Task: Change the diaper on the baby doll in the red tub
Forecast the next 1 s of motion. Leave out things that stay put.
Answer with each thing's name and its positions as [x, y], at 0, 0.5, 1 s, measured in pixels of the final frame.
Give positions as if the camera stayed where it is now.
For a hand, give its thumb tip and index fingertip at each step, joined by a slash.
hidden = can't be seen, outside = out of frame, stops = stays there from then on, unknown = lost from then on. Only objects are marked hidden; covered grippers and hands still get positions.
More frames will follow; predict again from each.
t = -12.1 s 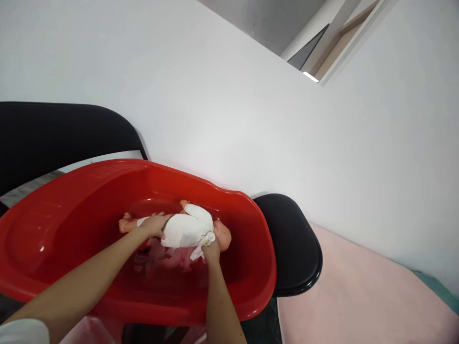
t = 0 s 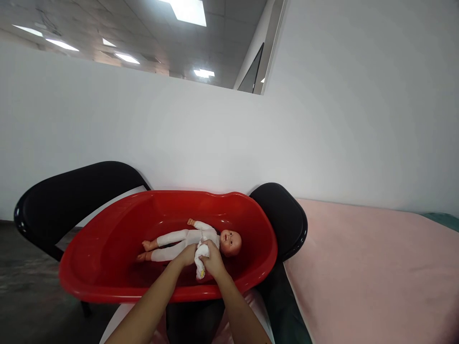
right hand: [200, 258]/[199, 248] [205, 252]/[202, 239] [203, 252]/[205, 242]

